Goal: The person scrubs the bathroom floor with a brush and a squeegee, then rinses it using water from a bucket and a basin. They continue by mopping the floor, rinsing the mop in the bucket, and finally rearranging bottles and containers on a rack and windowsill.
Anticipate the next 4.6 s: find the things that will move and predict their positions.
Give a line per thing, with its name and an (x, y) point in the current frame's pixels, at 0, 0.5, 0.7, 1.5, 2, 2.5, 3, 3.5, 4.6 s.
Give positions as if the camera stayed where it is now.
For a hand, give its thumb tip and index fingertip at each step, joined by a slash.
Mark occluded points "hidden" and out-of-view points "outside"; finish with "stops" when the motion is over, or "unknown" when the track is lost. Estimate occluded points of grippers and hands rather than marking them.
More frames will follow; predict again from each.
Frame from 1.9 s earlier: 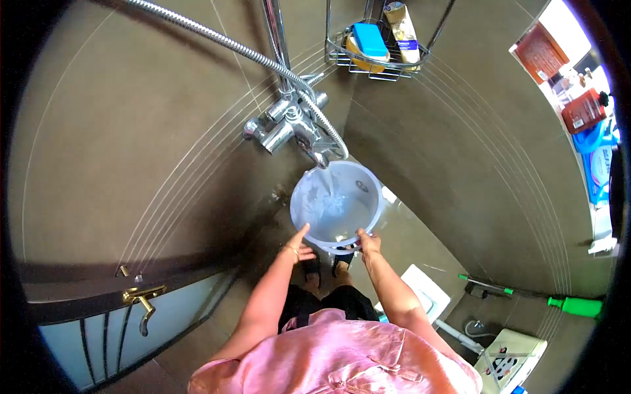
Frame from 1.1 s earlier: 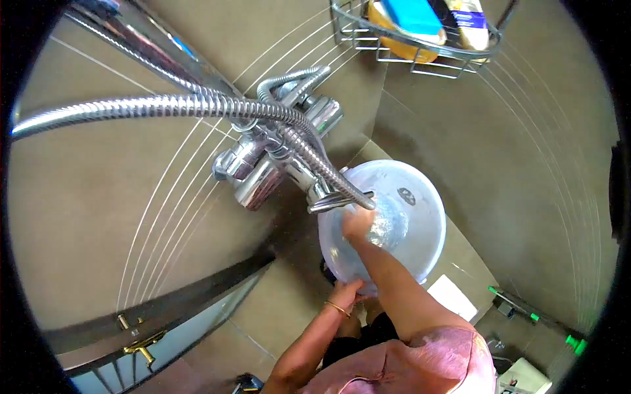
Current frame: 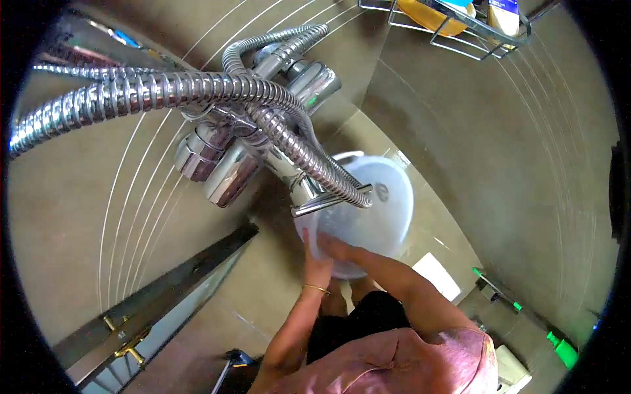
translucent lavender plastic bucket: (357, 215) (347, 221) (325, 233) (347, 233) (367, 218) (343, 235) (346, 206) (331, 213) (339, 213)
left hand: (325, 260)/(306, 237) (327, 263)/(304, 243) (321, 263)/(293, 245) (322, 273)/(311, 257) (339, 275)/(334, 264) (313, 281)/(306, 266) (334, 222)/(320, 203) (382, 206)/(375, 186) (320, 200)/(329, 192)
right hand: (330, 242)/(326, 233) (311, 215)/(303, 217) (342, 156)/(332, 158) (364, 257)/(362, 248) (320, 232)/(320, 227) (335, 229)/(334, 211) (336, 251)/(334, 241) (363, 224)/(360, 213) (344, 259)/(342, 233)

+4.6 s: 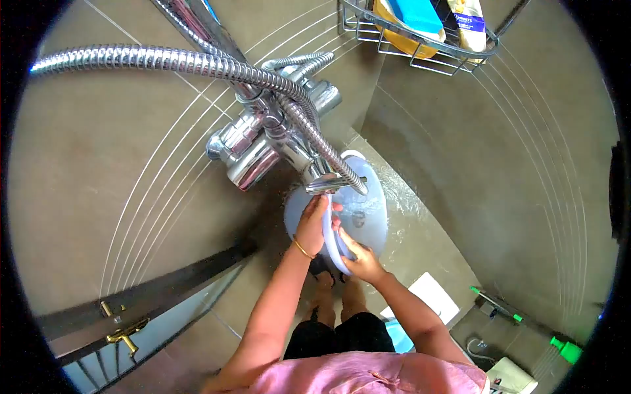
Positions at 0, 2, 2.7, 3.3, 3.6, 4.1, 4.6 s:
translucent lavender plastic bucket: (340, 213) (327, 222) (358, 189) (334, 201) (332, 224) (335, 220) (352, 211)
left hand: (324, 199)/(332, 194) (341, 224)/(335, 221) (353, 163)/(355, 174) (334, 200)/(332, 195) (352, 228)/(346, 232) (319, 242)/(314, 231) (344, 219)/(336, 208)
right hand: (344, 257)/(342, 232) (334, 194)/(326, 196) (350, 185)/(339, 189) (360, 179)/(346, 182) (386, 165)/(372, 164) (346, 201)/(342, 207) (389, 204)/(404, 186)

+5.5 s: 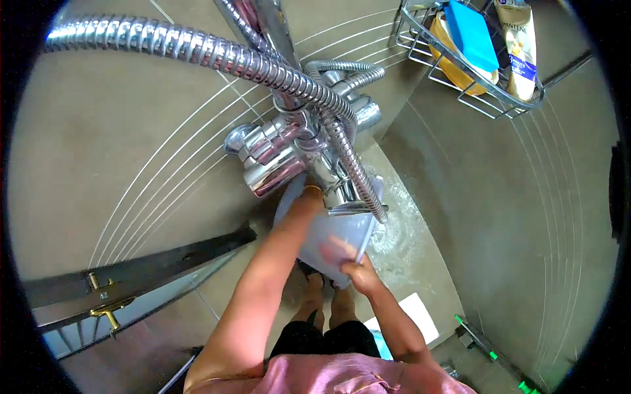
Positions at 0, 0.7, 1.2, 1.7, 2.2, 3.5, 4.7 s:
translucent lavender plastic bucket: (332, 230) (385, 218) (374, 243) (379, 248) (373, 252) stops
left hand: (346, 192)/(346, 181) (371, 235)/(358, 204) (327, 195)/(336, 200) (324, 192)/(324, 193) (338, 191)/(335, 184) (329, 214)/(340, 218) (339, 216)/(331, 206)
right hand: (344, 270)/(335, 240) (395, 261)/(404, 227) (398, 296)/(401, 270) (408, 304)/(406, 282) (409, 294)/(406, 283) (398, 280)/(396, 270) (369, 300)/(363, 294)

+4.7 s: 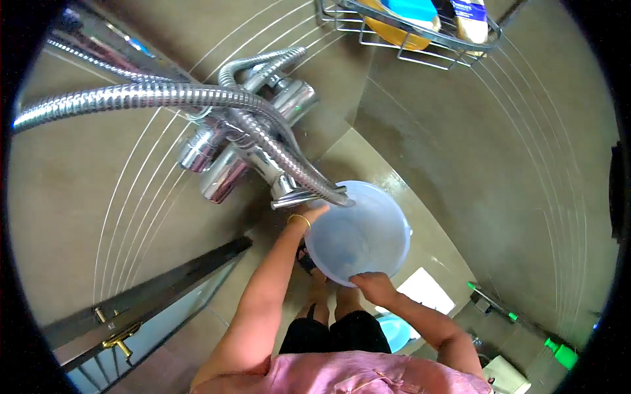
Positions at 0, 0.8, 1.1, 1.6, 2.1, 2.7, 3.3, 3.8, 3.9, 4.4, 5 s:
translucent lavender plastic bucket: (357, 233) (344, 241) (336, 230) (332, 227) (375, 217) (339, 217) (295, 267) (317, 232) (333, 216) (333, 202) (349, 224)
left hand: (319, 207)/(311, 198) (302, 233)/(295, 228) (309, 255)/(307, 256) (319, 259)/(315, 258) (310, 226)/(311, 225) (320, 174)/(322, 187) (323, 169)/(327, 181) (315, 206)/(313, 192) (316, 219)/(305, 201) (318, 237)/(305, 215) (290, 254)/(289, 260)
right hand: (364, 286)/(356, 280) (387, 275)/(383, 274) (339, 225)/(329, 216) (292, 236)/(303, 230) (380, 252)/(373, 247) (331, 240)/(332, 237) (337, 260)/(330, 263) (304, 237)/(304, 234) (315, 238)/(314, 229) (350, 223)/(350, 214) (415, 300)/(409, 305)

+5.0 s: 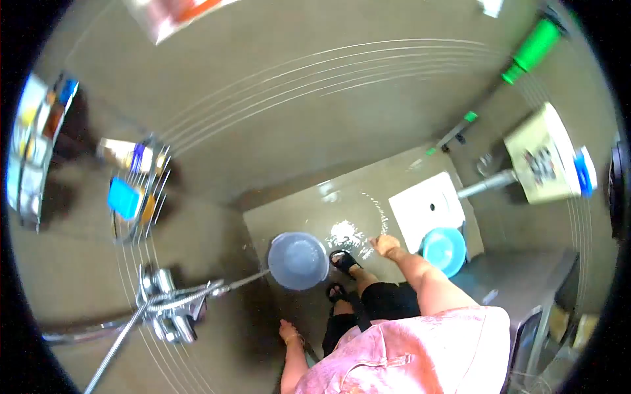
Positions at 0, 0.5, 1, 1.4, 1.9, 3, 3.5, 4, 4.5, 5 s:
green mop with gray yarn head: (511, 75) (511, 75) (511, 75) (511, 75) (511, 77) (525, 118) (440, 174) (418, 229) (381, 273) (384, 279)
left hand: (282, 318)/(289, 321) (280, 300)/(281, 300) (363, 257)/(349, 262) (424, 197)/(410, 199) (525, 87)/(512, 68) (508, 126)/(506, 115) (470, 164)/(467, 170) (455, 250)/(449, 257) (357, 265)/(362, 267) (360, 255)/(370, 259)
right hand: (371, 239)/(379, 245) (450, 307)/(458, 294) (502, 262)/(504, 255) (512, 234)/(516, 221) (508, 233)/(511, 232) unknown

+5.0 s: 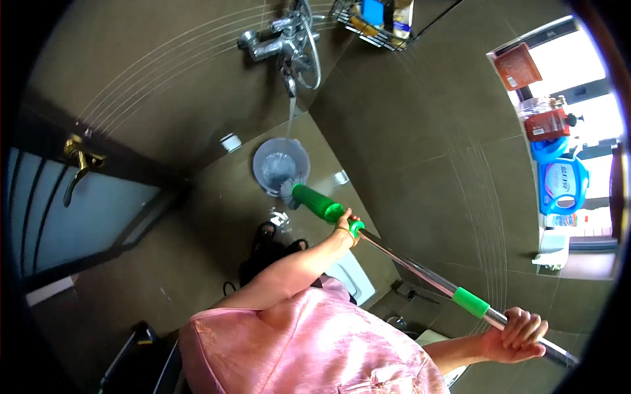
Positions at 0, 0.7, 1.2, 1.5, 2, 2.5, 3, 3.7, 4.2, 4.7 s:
green mop with gray yarn head: (354, 227) (373, 237) (376, 213) (332, 147) (332, 123) stops
left hand: (350, 208)/(350, 216) (364, 218)/(364, 224) (371, 195)/(369, 201) (303, 145)/(319, 159) (196, 153)/(210, 156) (265, 121)/(271, 125) (272, 106)/(286, 111) (297, 104)/(300, 107) (299, 93)/(299, 94) (301, 92)/(300, 92)
right hand: (540, 350)/(529, 342) (536, 324)/(522, 324) (527, 316)/(513, 310) (443, 100)/(441, 112) (387, 62)/(386, 72) (328, 119)/(323, 121) (290, 96)/(284, 95) (279, 98)/(277, 99) (290, 100)/(288, 97) (295, 100)/(292, 97)

